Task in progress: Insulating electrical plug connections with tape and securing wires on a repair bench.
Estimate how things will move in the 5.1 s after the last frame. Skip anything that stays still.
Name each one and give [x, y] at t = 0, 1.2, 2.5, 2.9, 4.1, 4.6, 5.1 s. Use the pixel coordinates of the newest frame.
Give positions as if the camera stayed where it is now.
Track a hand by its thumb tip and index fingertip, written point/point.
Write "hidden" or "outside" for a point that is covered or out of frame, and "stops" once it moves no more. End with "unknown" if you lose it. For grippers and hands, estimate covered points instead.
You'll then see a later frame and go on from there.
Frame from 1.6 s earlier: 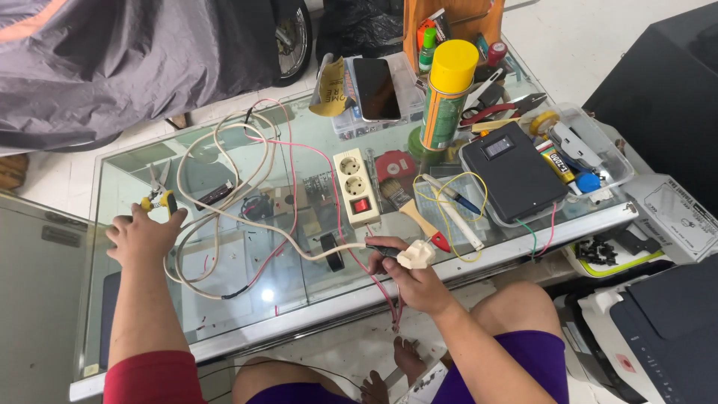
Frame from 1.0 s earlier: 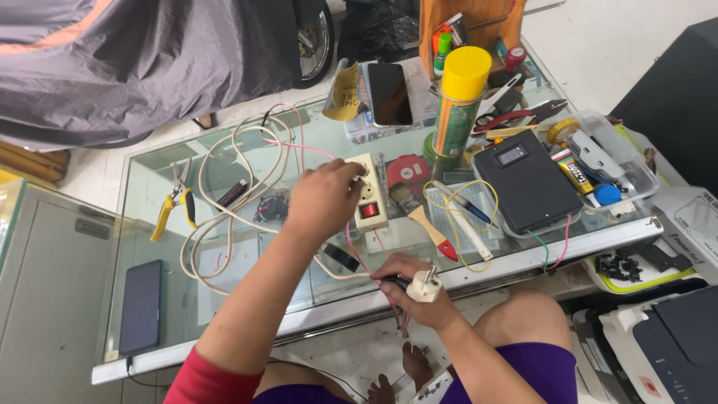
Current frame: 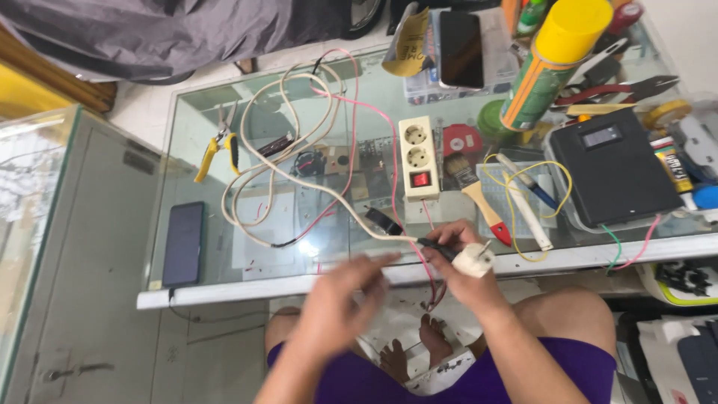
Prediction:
white electrical plug with cord: [473, 260] [288, 333] [277, 311] [86, 351] hidden hidden hidden
black electrical tape roll: [384, 221] [360, 153] stops
left hand: [385, 286]/[397, 255] [298, 342]/[281, 309] [291, 304]/[271, 288] [77, 338]/[54, 295] unknown
right hand: [425, 255]/[440, 248] [360, 161]/[357, 134] [488, 279]/[486, 279] [382, 292]/[375, 277] [281, 160]/[271, 162] [330, 197]/[314, 188] [421, 317]/[430, 315]

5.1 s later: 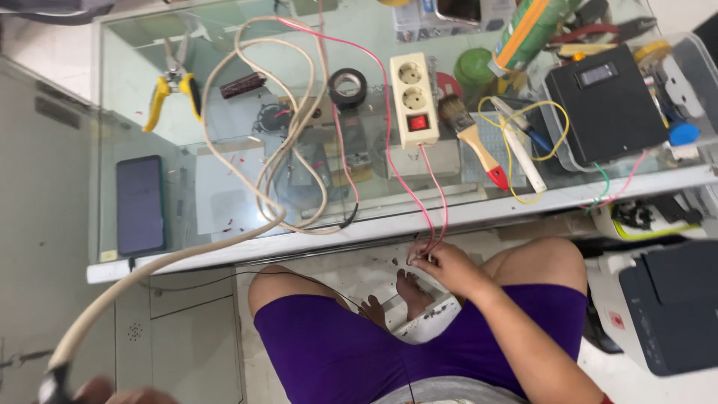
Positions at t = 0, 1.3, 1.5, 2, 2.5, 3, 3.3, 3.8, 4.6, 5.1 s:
white electrical plug with cord: hidden [130, 207] [235, 147] [358, 145] [356, 150] [362, 159] [359, 162] [361, 167] [349, 150] [360, 151]
cream power strip with red switch: [414, 99] [415, 100] [414, 109] [395, 125] stops
white tester probe with yellow wire: [521, 155] [521, 155] [521, 155] [521, 155] [526, 148] [574, 191] [548, 163] [628, 86] [418, 201] [413, 212]
right hand: [413, 263]/[420, 260] [429, 166]/[400, 130] [425, 183]/[396, 149] [515, 178]/[503, 160] [529, 169]/[533, 154] [560, 181]/[545, 169] [578, 172]/[538, 144] [606, 83]/[612, 63] [412, 194]/[391, 182] [410, 197]/[380, 189]

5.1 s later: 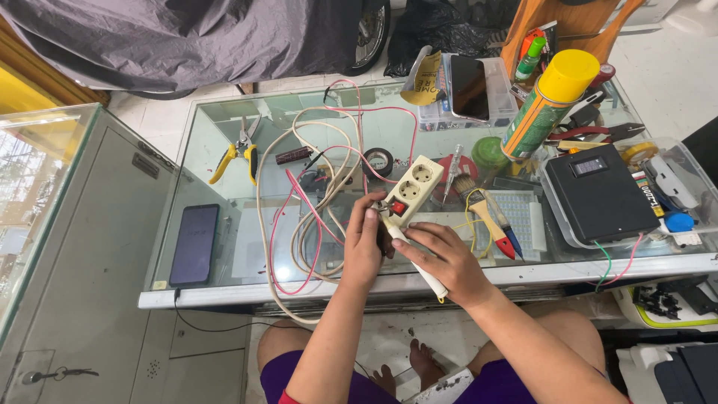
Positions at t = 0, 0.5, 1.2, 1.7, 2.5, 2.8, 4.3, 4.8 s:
white electrical plug with cord: [377, 211] [370, 212] [332, 202] [325, 194] [326, 199] stops
white tester probe with yellow wire: [417, 264] [416, 262] [365, 245] [357, 235] stops
blue-tipped tester probe with indicator light: [507, 232] [507, 232] [504, 212] [497, 207] [434, 163] [413, 164] [433, 152] [422, 149]
left hand: [369, 212]/[385, 195] [377, 218]/[379, 206] [343, 200]/[347, 193] [330, 193]/[336, 187] [334, 197]/[339, 188] [337, 199]/[341, 189] stops
right hand: [416, 251]/[390, 242] [411, 256]/[390, 247] [498, 247]/[491, 234] [500, 215]/[502, 204] [437, 167]/[439, 142] [417, 168]/[414, 147] [425, 163]/[426, 149] [420, 161]/[422, 148]

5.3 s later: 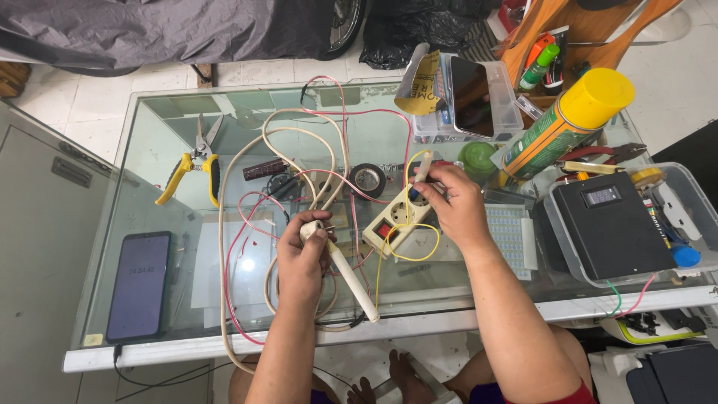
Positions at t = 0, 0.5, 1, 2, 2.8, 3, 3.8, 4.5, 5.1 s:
blue-tipped tester probe with indicator light: [421, 175] [437, 173] [438, 168] [437, 168] [419, 187] [417, 183] [415, 183] [421, 187] [408, 187]
right hand: [417, 183]/[421, 171] [431, 183]/[434, 171] [433, 181]/[432, 168] [431, 180]/[431, 169] [415, 197]/[420, 189] [412, 199]/[419, 190] [411, 200]/[417, 190] [413, 200]/[420, 189] [403, 203]/[407, 192]

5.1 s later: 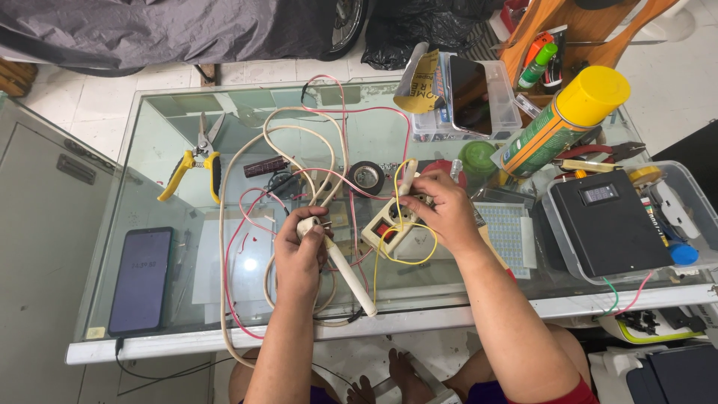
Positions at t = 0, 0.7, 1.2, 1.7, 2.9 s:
blue-tipped tester probe with indicator light: [406, 185] [406, 191] [430, 168] [422, 171] [410, 185]
right hand: [402, 201]/[405, 190] [401, 204]/[404, 193] [424, 179]/[429, 168] [415, 184]/[421, 171] [394, 246]/[389, 235]

